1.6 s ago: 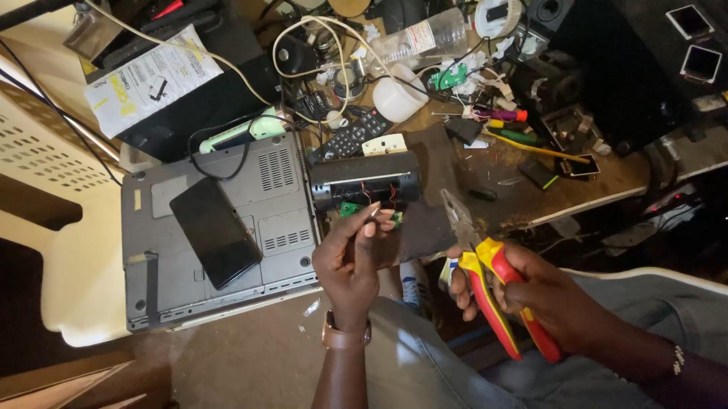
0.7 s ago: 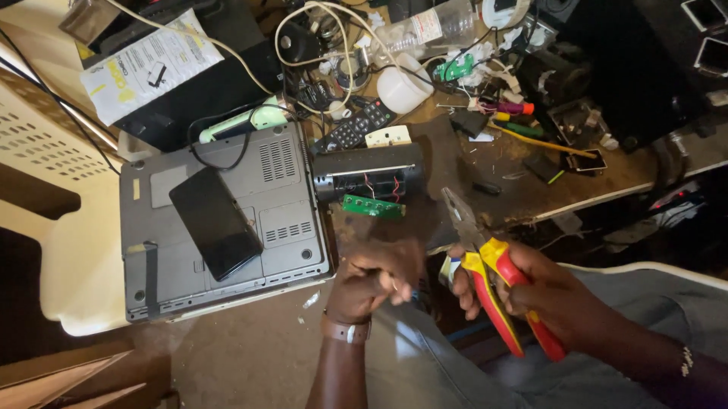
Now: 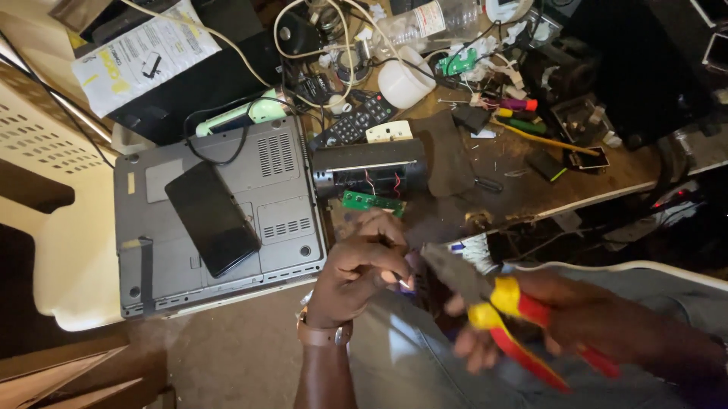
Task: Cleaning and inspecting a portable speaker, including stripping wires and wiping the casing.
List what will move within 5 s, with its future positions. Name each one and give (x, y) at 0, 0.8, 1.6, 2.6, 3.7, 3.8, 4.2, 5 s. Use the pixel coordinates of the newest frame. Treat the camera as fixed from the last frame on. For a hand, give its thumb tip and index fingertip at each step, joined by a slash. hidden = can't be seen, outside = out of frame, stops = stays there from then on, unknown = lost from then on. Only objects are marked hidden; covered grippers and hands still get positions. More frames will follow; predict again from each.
red and yellow pliers: (496, 306) (514, 326) (522, 314) (521, 334) (526, 329) (528, 317) (534, 306) (539, 303)
black tweezers with metal tips: (400, 283) (391, 257) (442, 281) (426, 279) (441, 283) (453, 276) (479, 276) (485, 273)
left hand: (395, 268)/(411, 278) (399, 265)/(409, 253) (434, 276)/(440, 264) (413, 274)/(426, 268) (427, 278)/(433, 274) (445, 278)/(443, 281) (465, 278)/(463, 283) (473, 276)/(473, 282)
right hand: (537, 338)/(453, 309) (563, 359)/(469, 327) (565, 348)/(474, 309) (559, 373)/(470, 326) (578, 353)/(476, 309) (576, 351)/(471, 310) (579, 352)/(472, 300) (592, 353)/(478, 295)

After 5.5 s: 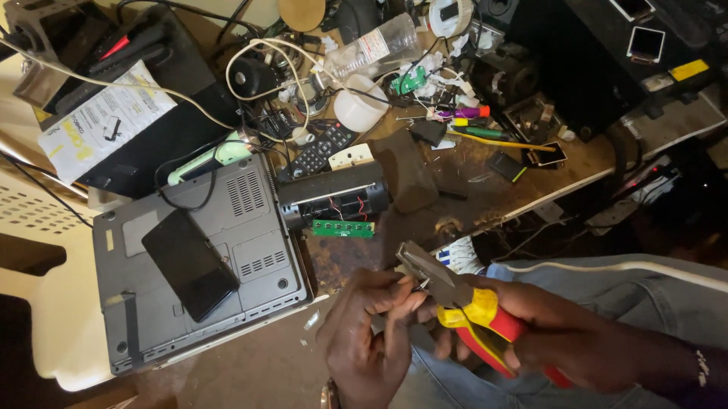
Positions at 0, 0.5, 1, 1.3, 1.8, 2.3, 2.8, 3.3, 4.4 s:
red and yellow pliers: (469, 309) (465, 300) (463, 298) (464, 298) (469, 294) (469, 291) (465, 289) (472, 307) (464, 313)
black tweezers with metal tips: (420, 286) (415, 278) (415, 276) (415, 276) (416, 276) (416, 273) (414, 272) (403, 286) (412, 286)
left hand: (414, 289)/(402, 301) (404, 284)/(406, 288) (400, 282)/(404, 287) (403, 283)/(407, 288) (414, 282)/(407, 292) (409, 283)/(410, 289) (403, 283)/(409, 283) (395, 295)/(396, 292) (407, 287)/(412, 307)
right hand: (499, 355)/(427, 308) (503, 351)/(426, 329) (505, 352)/(425, 313) (498, 344)/(416, 317) (496, 333)/(426, 284) (493, 328)/(435, 304) (494, 333)/(425, 293) (510, 356)/(436, 297) (488, 362)/(414, 290)

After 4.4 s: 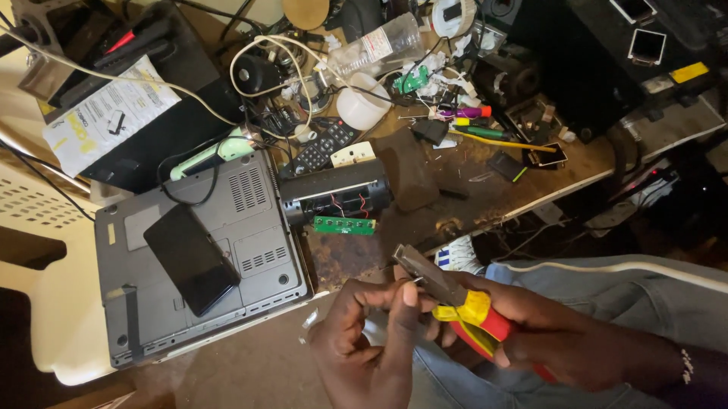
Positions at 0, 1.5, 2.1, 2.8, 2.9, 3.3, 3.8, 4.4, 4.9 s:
red and yellow pliers: (465, 309) (463, 316) (464, 318) (502, 342) (506, 342) (489, 327) (475, 325) (473, 317) (479, 293)
black tweezers with metal tips: (414, 282) (413, 292) (413, 293) (437, 335) (438, 332) (421, 305) (417, 301) stops
left hand: (409, 283)/(414, 302) (409, 297)/(410, 318) (413, 297)/(409, 321) (433, 325)/(446, 321) (424, 323)/(442, 317) (419, 307)/(421, 323) (415, 301)/(418, 324) (411, 294)/(414, 319) (410, 301)/(414, 324)
right hand: (489, 357)/(416, 287) (482, 359)/(418, 319) (480, 356)/(442, 344) (517, 383)/(429, 289) (514, 383)/(414, 283) (502, 355)/(412, 269) (484, 365)/(410, 280) (479, 342)/(404, 276) (498, 341)/(427, 274)

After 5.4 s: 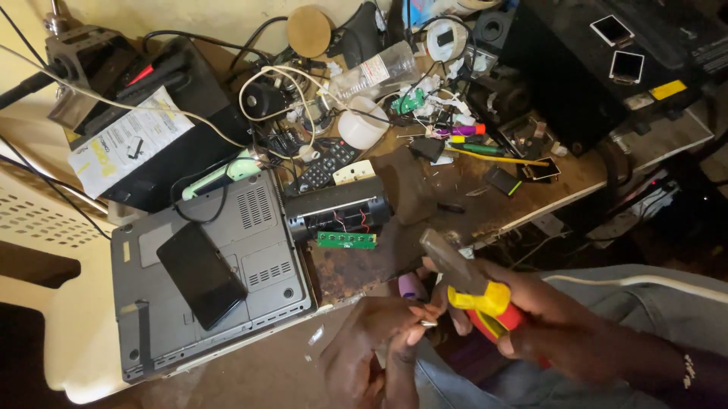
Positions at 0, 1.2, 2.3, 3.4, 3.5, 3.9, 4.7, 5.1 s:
red and yellow pliers: (482, 300) (492, 328) (492, 126) (476, 147) stops
black tweezers with metal tips: (424, 324) (401, 356) (399, 299) (389, 272) (406, 250) (399, 246) (406, 244) (402, 238)
green circuit board: (347, 241) (347, 241) (347, 241) (347, 241) (347, 241) (344, 241) (369, 253) (366, 251)
black portable speaker: (337, 209) (337, 209) (337, 209) (337, 209) (337, 209) (337, 209) (341, 231) (340, 233)
left hand: (415, 316)/(430, 319) (391, 317)/(409, 317) (394, 279)/(407, 263) (364, 279)/(359, 264) (348, 277)/(319, 258) (331, 254)/(307, 253) (363, 263)/(343, 248) (353, 264)/(329, 248)
right hand: (496, 344)/(428, 275) (500, 371)/(430, 293) (488, 153)/(499, 99) (406, 273)/(394, 275) (417, 256)/(414, 257) (412, 257)/(399, 241) (408, 258)/(401, 248) (410, 245)/(393, 238)

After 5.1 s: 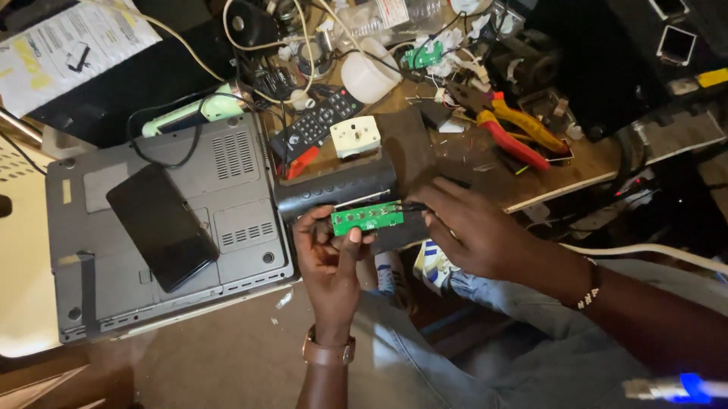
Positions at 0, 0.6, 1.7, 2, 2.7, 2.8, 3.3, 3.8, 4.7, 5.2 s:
black tweezers with metal tips: (414, 207) (413, 206) (431, 194) (432, 194) (430, 197) (430, 197) (430, 197) (429, 197) (438, 187) (431, 178)
green circuit board: (367, 218) (364, 220) (384, 224) (382, 223) (383, 225) (383, 224) (383, 223) (383, 223) (393, 216) (370, 198)
black portable speaker: (337, 194) (334, 185) (344, 201) (345, 201) (345, 201) (345, 200) (345, 200) (345, 201) (347, 202) (357, 205)
left hand: (352, 232)/(325, 210) (343, 232)/(330, 214) (372, 237)/(364, 217) (368, 238)/(351, 209) (370, 237)/(362, 210) (370, 237)/(362, 210) (372, 237)/(362, 212) (368, 236)/(344, 195) (341, 254)/(320, 228) (348, 228)/(320, 197)
right hand: (423, 216)/(403, 206) (418, 217)/(395, 187) (413, 220)/(413, 203) (413, 221)/(408, 192) (413, 220)/(406, 201) (414, 218)/(406, 201) (414, 217)/(405, 201) (415, 213)/(402, 195) (424, 199)/(412, 189) (429, 217)/(398, 163)

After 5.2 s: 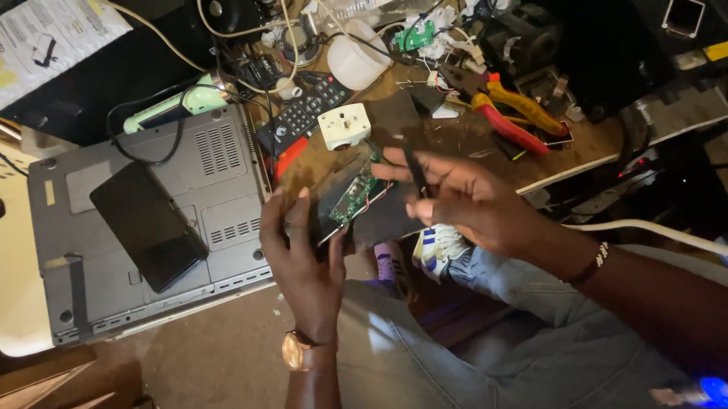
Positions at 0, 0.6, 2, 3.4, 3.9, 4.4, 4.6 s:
black tweezers with metal tips: (415, 173) (425, 201) (450, 150) (450, 150) (458, 142) (462, 138) (440, 136)
green circuit board: (356, 193) (352, 187) (343, 202) (348, 180) (255, 191) (278, 186) (279, 185)
black portable speaker: (345, 200) (367, 222) (377, 233) (373, 219) (301, 212) (313, 209) (312, 207)
left hand: (336, 224)/(304, 193) (336, 234)/(319, 217) (326, 251)/(324, 250) (369, 290)/(303, 199) (301, 253)/(215, 237) (318, 244)/(229, 230) (318, 240)/(230, 229)
right hand: (415, 213)/(384, 156) (416, 221)/(380, 178) (415, 223)/(386, 157) (438, 202)/(397, 142) (443, 172)/(443, 153) (486, 160)/(488, 147) (448, 160)/(441, 162)

